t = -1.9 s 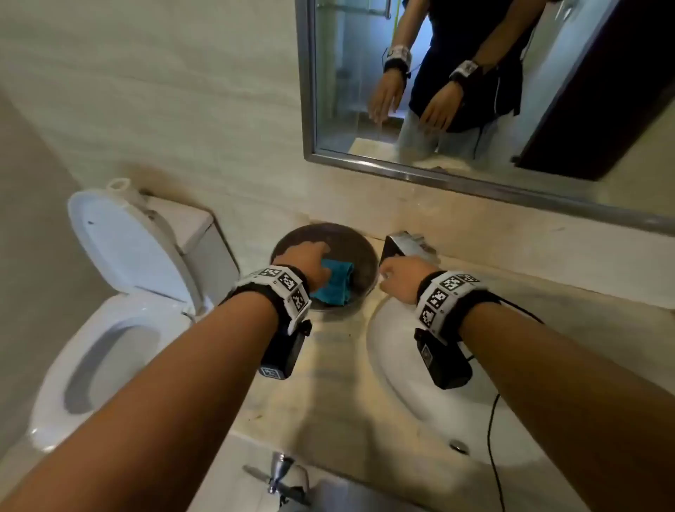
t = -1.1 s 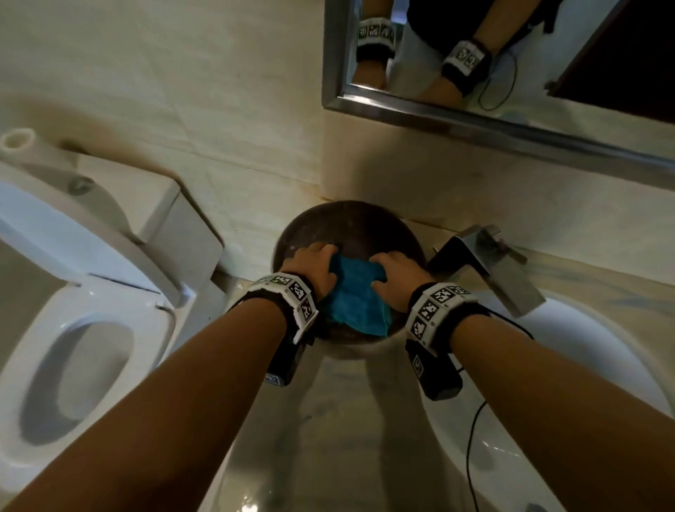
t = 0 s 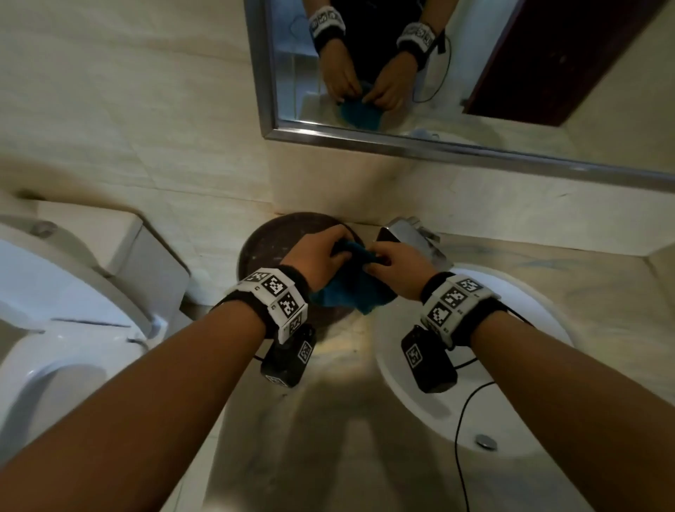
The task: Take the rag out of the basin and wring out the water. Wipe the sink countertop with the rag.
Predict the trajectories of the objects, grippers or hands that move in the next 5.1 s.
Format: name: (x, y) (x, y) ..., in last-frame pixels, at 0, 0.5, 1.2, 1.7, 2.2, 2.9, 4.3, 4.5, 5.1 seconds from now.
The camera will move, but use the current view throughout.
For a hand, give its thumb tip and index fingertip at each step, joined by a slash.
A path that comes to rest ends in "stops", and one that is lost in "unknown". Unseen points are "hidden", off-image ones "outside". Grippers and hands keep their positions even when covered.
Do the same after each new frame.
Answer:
blue rag: (353, 281) (483, 297) (530, 312) (502, 241) (456, 252) (425, 252) (469, 245) (448, 245) (466, 248)
left hand: (350, 251)/(352, 242) (459, 276)/(461, 268) (500, 294)/(502, 295) (470, 294)/(462, 275) (442, 284)/(427, 258) (434, 290)/(424, 259) (434, 264)/(432, 241) (434, 262)/(431, 241) (458, 255)/(445, 234)
right hand: (362, 265)/(357, 260) (479, 272)/(499, 288) (525, 294)/(528, 293) (505, 241)/(498, 226) (462, 258)/(451, 245) (438, 258)/(420, 245) (468, 251)/(465, 246) (457, 255)/(443, 237) (460, 248)/(470, 252)

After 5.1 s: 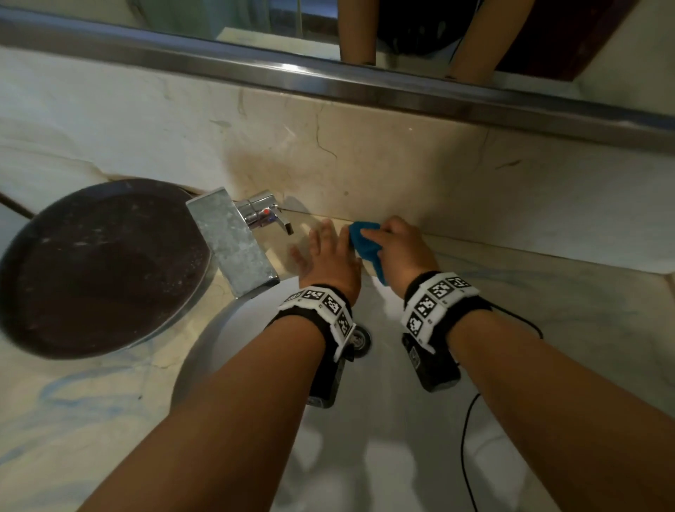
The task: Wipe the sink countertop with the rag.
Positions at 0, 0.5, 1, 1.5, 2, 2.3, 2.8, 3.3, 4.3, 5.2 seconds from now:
blue rag: (366, 244) (412, 250) (400, 244) (387, 250) (416, 245) (427, 248) (420, 248) (402, 258) (470, 260) (485, 261)
left hand: (356, 254)/(345, 221) (371, 265)/(346, 224) (372, 264)/(346, 224) (386, 264)/(373, 228) (387, 265)/(373, 226) (386, 266)/(372, 226) (386, 267)/(373, 226) (387, 265)/(373, 225) (429, 281)/(413, 234) (430, 281)/(413, 234)
right hand: (360, 244)/(373, 251) (426, 263)/(413, 238) (420, 260)/(406, 232) (380, 257)/(386, 243) (422, 257)/(418, 238) (436, 263)/(429, 238) (423, 265)/(418, 247) (408, 272)/(401, 260) (479, 263)/(469, 246) (491, 277)/(481, 253)

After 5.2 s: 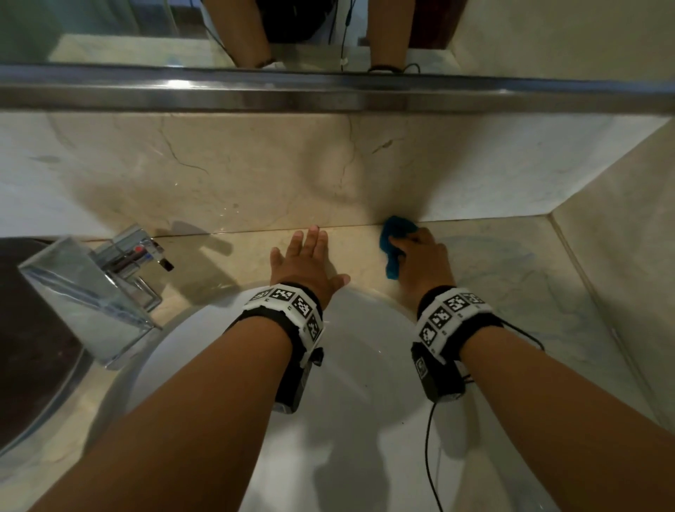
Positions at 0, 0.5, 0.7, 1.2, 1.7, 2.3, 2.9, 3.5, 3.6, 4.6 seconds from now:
blue rag: (397, 240) (372, 244) (427, 241) (412, 247) (379, 251) (412, 239) (416, 236) (448, 252) (443, 255) (474, 245)
left hand: (348, 273)/(322, 230) (347, 274)/(322, 230) (347, 274)/(323, 229) (358, 274)/(338, 228) (394, 289)/(366, 233) (388, 293)/(361, 230) (388, 294)/(362, 229) (394, 292)/(365, 229) (409, 297)/(380, 230) (418, 306)/(387, 230)
right hand: (404, 254)/(392, 232) (380, 258)/(372, 240) (433, 256)/(428, 231) (413, 280)/(410, 241) (386, 263)/(377, 243) (420, 257)/(411, 223) (422, 249)/(412, 221) (454, 263)/(449, 246) (457, 262)/(445, 249) (487, 252)/(477, 231)

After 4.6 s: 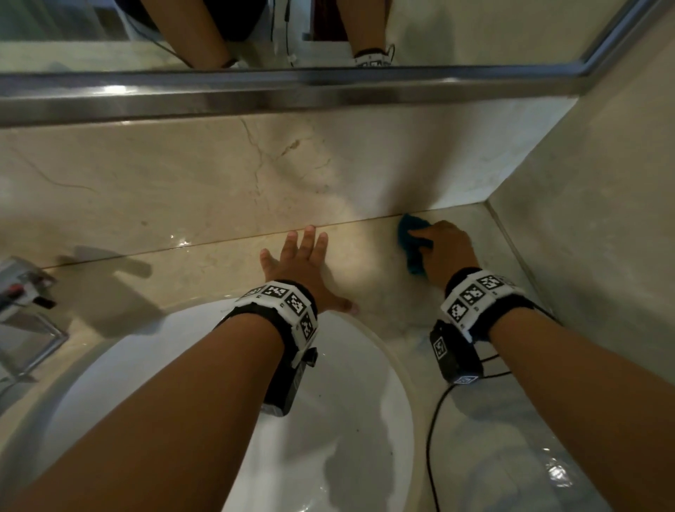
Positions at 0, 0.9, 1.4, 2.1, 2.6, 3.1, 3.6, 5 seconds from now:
blue rag: (413, 240) (462, 225) (419, 252) (441, 232) (469, 223) (418, 273) (404, 250) (397, 332)
left hand: (358, 309)/(324, 232) (359, 310)/(324, 231) (370, 292)/(345, 227) (382, 306)/(369, 234) (383, 307)/(370, 234) (385, 307)/(370, 235) (372, 326)/(353, 248) (363, 325)/(352, 249)
right hand: (426, 245)/(416, 225) (481, 233)/(469, 213) (437, 260)/(420, 245) (451, 249)/(437, 227) (479, 229)/(466, 210) (429, 277)/(417, 270) (419, 261)/(402, 246) (420, 330)/(386, 330)

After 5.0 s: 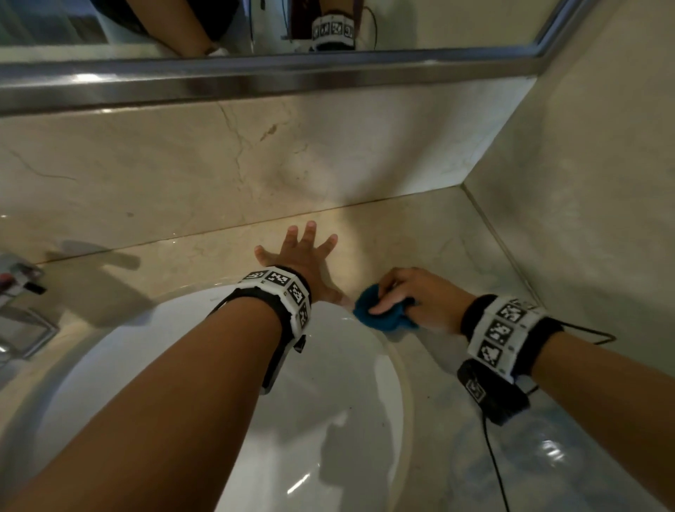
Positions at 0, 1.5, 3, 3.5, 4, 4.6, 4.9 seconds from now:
blue rag: (382, 309) (378, 250) (399, 290) (451, 248) (445, 237) (393, 273) (453, 264)
left hand: (349, 304)/(335, 234) (348, 303)/(336, 235) (367, 312)/(352, 247) (377, 321)/(372, 253) (378, 324)/(370, 243) stops
right hand: (403, 305)/(372, 308) (387, 255)/(385, 258) (411, 300)/(395, 285) (459, 266)/(448, 245) (458, 244)/(447, 225) (402, 293)/(385, 278) (471, 273)/(451, 254)

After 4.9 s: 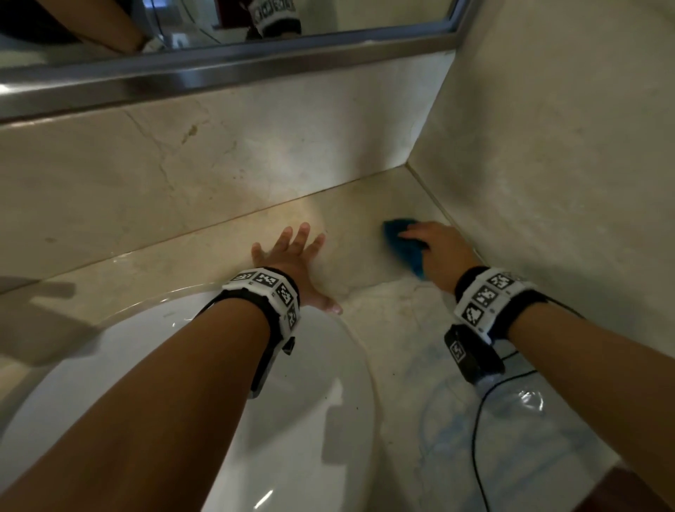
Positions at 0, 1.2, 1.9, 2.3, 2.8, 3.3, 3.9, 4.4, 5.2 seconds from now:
blue rag: (404, 243) (448, 246) (390, 283) (448, 260) (457, 260) (390, 301) (359, 310) (372, 245) (437, 255)
left hand: (339, 312)/(323, 233) (338, 311)/(321, 233) (338, 312)/(322, 234) (337, 313)/(322, 234) (338, 313)/(321, 235) (337, 313)/(322, 235) (326, 310)/(321, 237) (324, 308)/(321, 234) (358, 334)/(358, 256)
right hand: (421, 249)/(402, 233) (456, 269)/(450, 234) (404, 293)/(384, 274) (454, 270)/(450, 245) (466, 273)/(456, 254) (404, 303)/(387, 287) (370, 327)/(373, 328) (383, 251)/(371, 235) (445, 264)/(442, 240)

